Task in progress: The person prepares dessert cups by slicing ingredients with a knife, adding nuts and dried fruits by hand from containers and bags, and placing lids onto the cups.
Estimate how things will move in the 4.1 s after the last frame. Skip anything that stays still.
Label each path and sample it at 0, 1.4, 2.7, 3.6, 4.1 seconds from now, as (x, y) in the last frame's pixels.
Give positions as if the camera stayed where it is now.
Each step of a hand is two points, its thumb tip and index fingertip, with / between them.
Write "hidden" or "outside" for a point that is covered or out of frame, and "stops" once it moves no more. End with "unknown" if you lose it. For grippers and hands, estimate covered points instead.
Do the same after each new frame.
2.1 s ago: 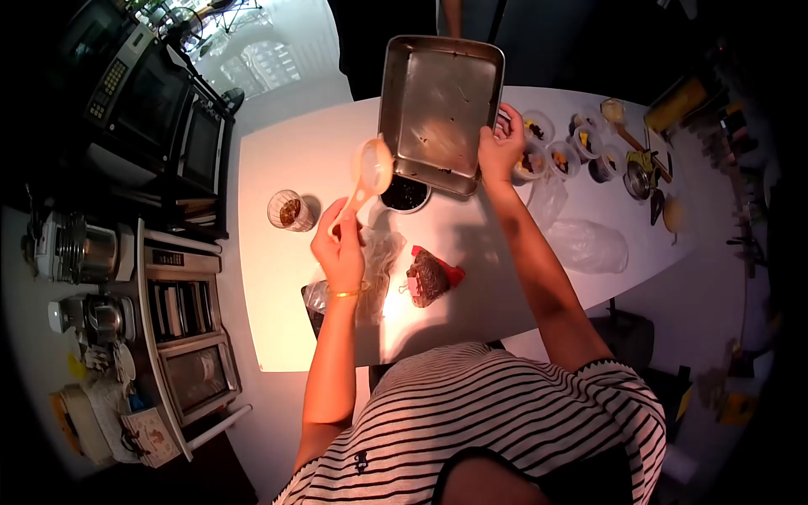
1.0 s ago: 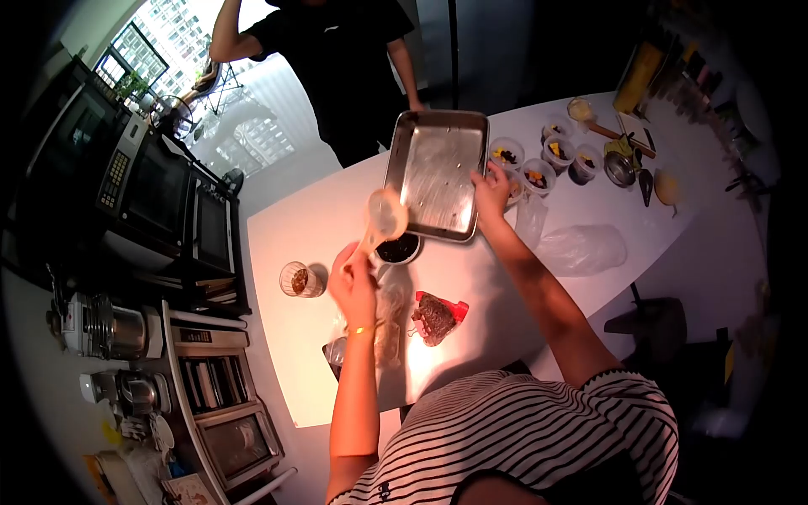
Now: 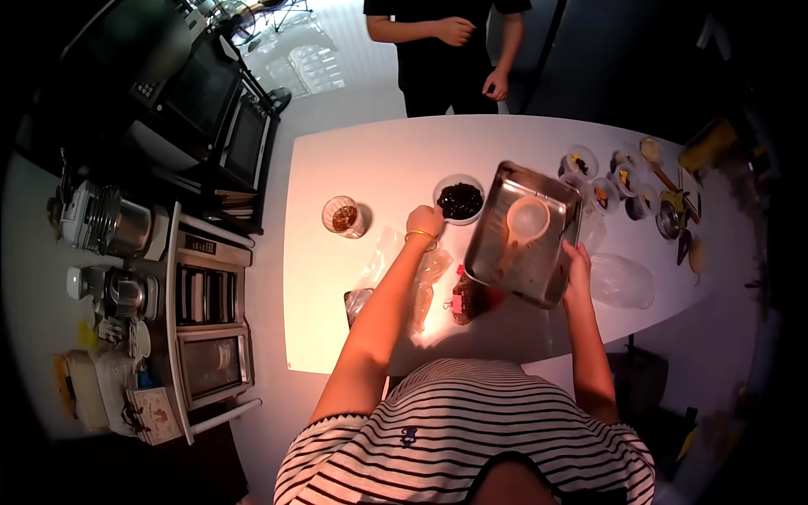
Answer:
rectangular metal tray: (524, 234) (257, 163) hidden (318, 165) (318, 165)
beige plastic strainer: (523, 230) (271, 165) hidden hidden (333, 154)
tub of black jelly: (460, 201) (413, 175) stops
small steel bowl: (668, 221) (668, 221) (668, 221) (662, 226) (657, 244)
left hand: (439, 205)/(435, 222) (231, 190)/(242, 192) unknown
right hand: (562, 241)/(564, 235) (465, 304)/(459, 302) unknown

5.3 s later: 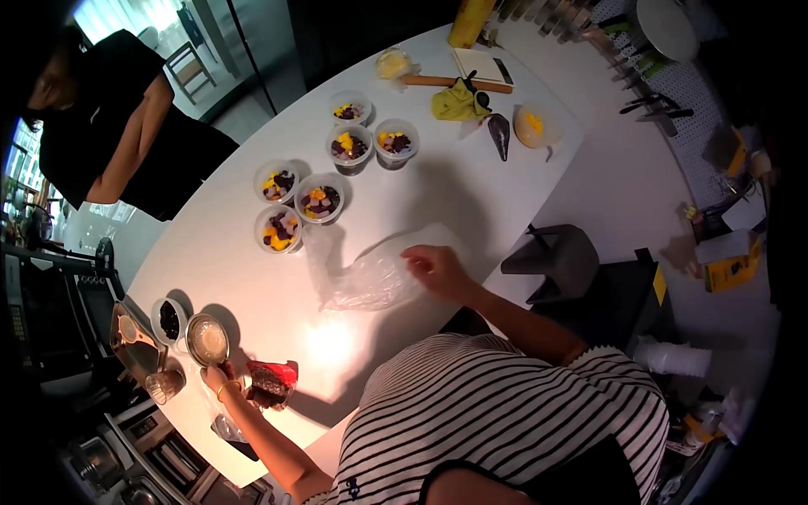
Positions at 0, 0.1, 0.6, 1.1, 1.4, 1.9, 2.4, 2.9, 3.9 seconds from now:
black measuring scoop: (482, 100) (482, 100) (482, 100) (485, 97) (465, 106) (470, 106) stops
clear plastic sleeve of lids: (379, 274) (379, 274) (379, 274) (379, 274) (379, 274) (379, 274) (379, 274) (413, 268) (472, 215)
left hand: (211, 359)/(209, 356) (210, 359)/(212, 356) (264, 330)/(249, 323) (479, 114)/(470, 100) (458, 109)/(453, 101) (471, 143)/(469, 130) (401, 298)/(369, 258) (417, 297)/(382, 285) (354, 221)/(335, 214)
right hand: (409, 265)/(403, 256) (428, 258)/(423, 252) (478, 209)/(475, 207) (491, 96)/(490, 82) (470, 105)/(462, 97) (476, 101)/(473, 101) (497, 197)/(480, 181) (462, 261)/(425, 220) (498, 217)/(475, 209)

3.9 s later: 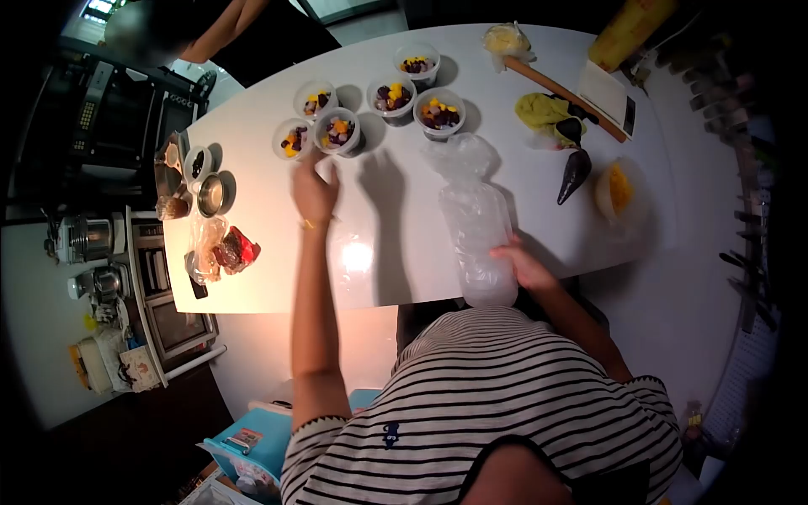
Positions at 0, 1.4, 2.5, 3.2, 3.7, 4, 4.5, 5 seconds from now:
clear plastic sleeve of lids: (480, 234) (482, 239) (495, 246) (497, 249) (502, 249) (494, 253) stops
bunch of translucent cup lids: hidden (482, 203) (508, 180) (514, 190) (517, 179) stops
left hand: (340, 167)/(328, 152) (478, 248)/(480, 229) (482, 273)/(489, 226) (499, 176)/(492, 158) (474, 218)/(474, 172) (477, 278)/(495, 232) (488, 250)/(491, 228) (491, 254)/(490, 226)
right hand: (492, 254)/(484, 229) (497, 246)/(496, 225) (530, 222)/(522, 206) (528, 229)/(522, 222) (541, 252)/(533, 224) (497, 291)/(511, 239) (501, 258)/(511, 226) (506, 261)/(502, 229)

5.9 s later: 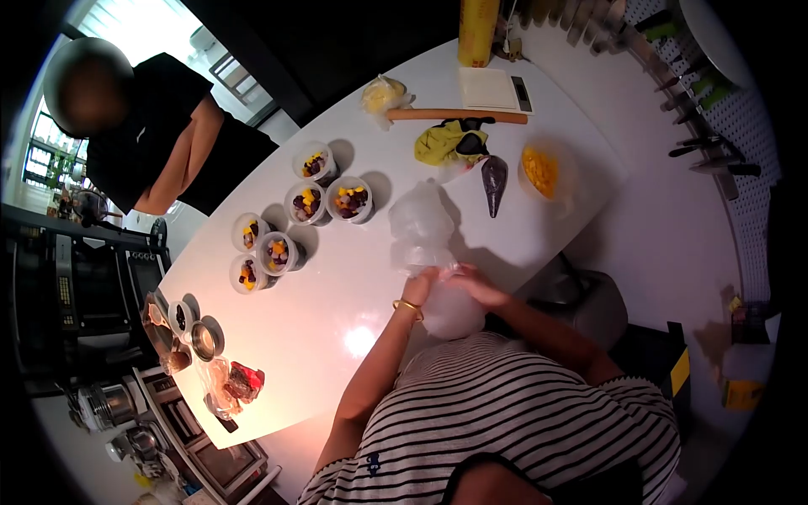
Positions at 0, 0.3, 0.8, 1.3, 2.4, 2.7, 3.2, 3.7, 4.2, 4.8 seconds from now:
clear plastic sleeve of lids: (444, 290) (439, 293) (425, 315) (430, 299) (413, 308) (388, 314) (423, 310) (423, 310) (423, 310) (404, 310)
bunch of translucent cup lids: (423, 225) (432, 228) (451, 184) (445, 182) (455, 183) stops
left hand: (434, 275)/(437, 274) (445, 306)/(442, 301) (406, 342)/(401, 339) (405, 327)/(405, 309) (389, 321)/(394, 306) (365, 315)/(381, 298) (472, 405)/(481, 384) (446, 440)/(449, 437) (448, 447)/(456, 440) (310, 348)/(306, 340)
right hand: (446, 284)/(437, 274) (429, 272)/(424, 279) (466, 205)/(463, 209) (432, 230)/(428, 219) (405, 189)/(407, 196) (480, 237)/(474, 242) (531, 432)/(529, 428) (477, 431)/(486, 429) (495, 426)/(495, 427) (387, 349)/(392, 313)

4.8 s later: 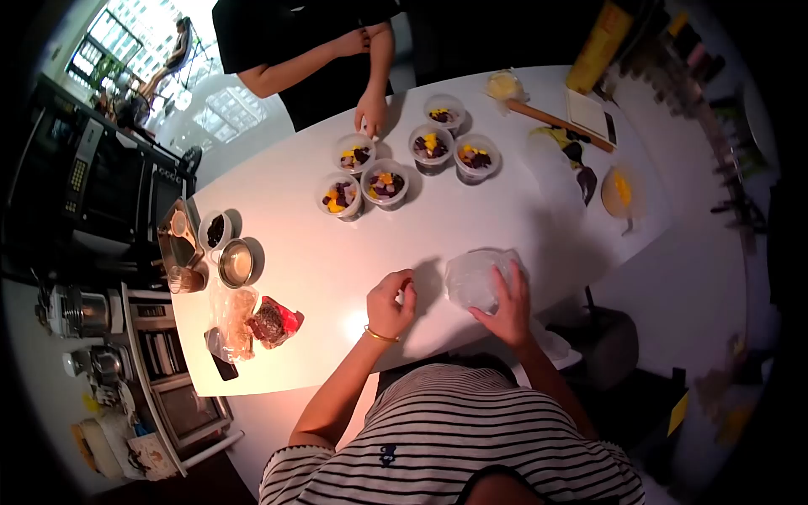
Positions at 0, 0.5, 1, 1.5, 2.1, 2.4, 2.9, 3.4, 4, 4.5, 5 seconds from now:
clear plastic sleeve of lids: (484, 280) (446, 289) stops
left hand: (410, 284)/(411, 273) (440, 289)/(414, 255) (302, 275)/(297, 269) (411, 196)/(380, 186) (411, 188)/(381, 185) (414, 187)/(388, 179) (497, 169)/(476, 132) (270, 317)/(258, 314) (277, 281)/(269, 272) (356, 238)/(357, 226) (461, 200)/(461, 191)
right hand: (478, 308)/(501, 267) (463, 297)/(449, 261) (471, 254)/(465, 246) (426, 227)/(419, 215) (439, 229)/(433, 220) (444, 236)/(439, 227) (502, 237)/(498, 227) (484, 240)/(479, 233) (451, 248)/(449, 240) (586, 180)/(586, 178) (744, 234)/(743, 239)

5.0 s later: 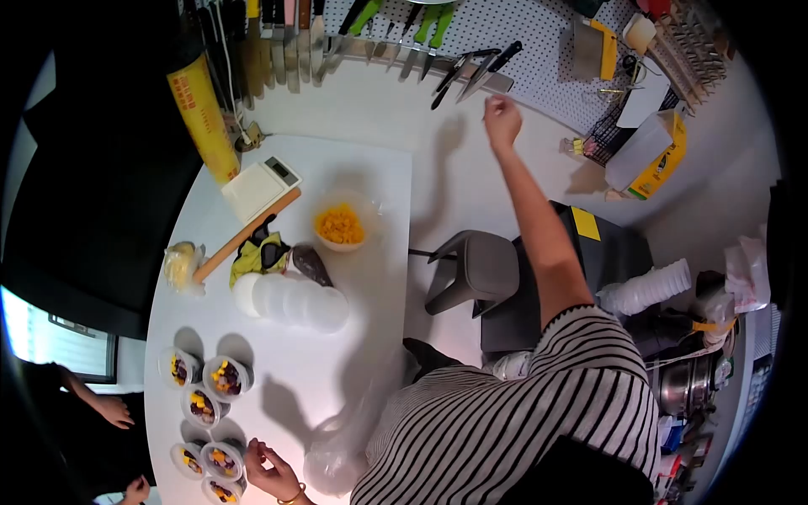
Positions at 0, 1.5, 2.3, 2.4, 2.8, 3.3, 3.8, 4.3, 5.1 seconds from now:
black-handled knife: hidden (208, 461) (207, 487) (209, 481) (207, 479) (211, 477) (211, 490) outside outside
left hand: (260, 449)/(252, 441) (294, 502)/(288, 499) outside/(289, 503) outside/(287, 502) (290, 501)/(287, 499) (289, 501)/(286, 498) (290, 502)/(285, 500) outside/(288, 504) outside
right hand: (490, 96)/(492, 98) (210, 458)/(203, 457) (206, 484)/(200, 484) (208, 476)/(200, 478) (207, 477)/(202, 475) (208, 475)/(203, 474) (210, 486)/(204, 484) (218, 502)/(207, 501) outside

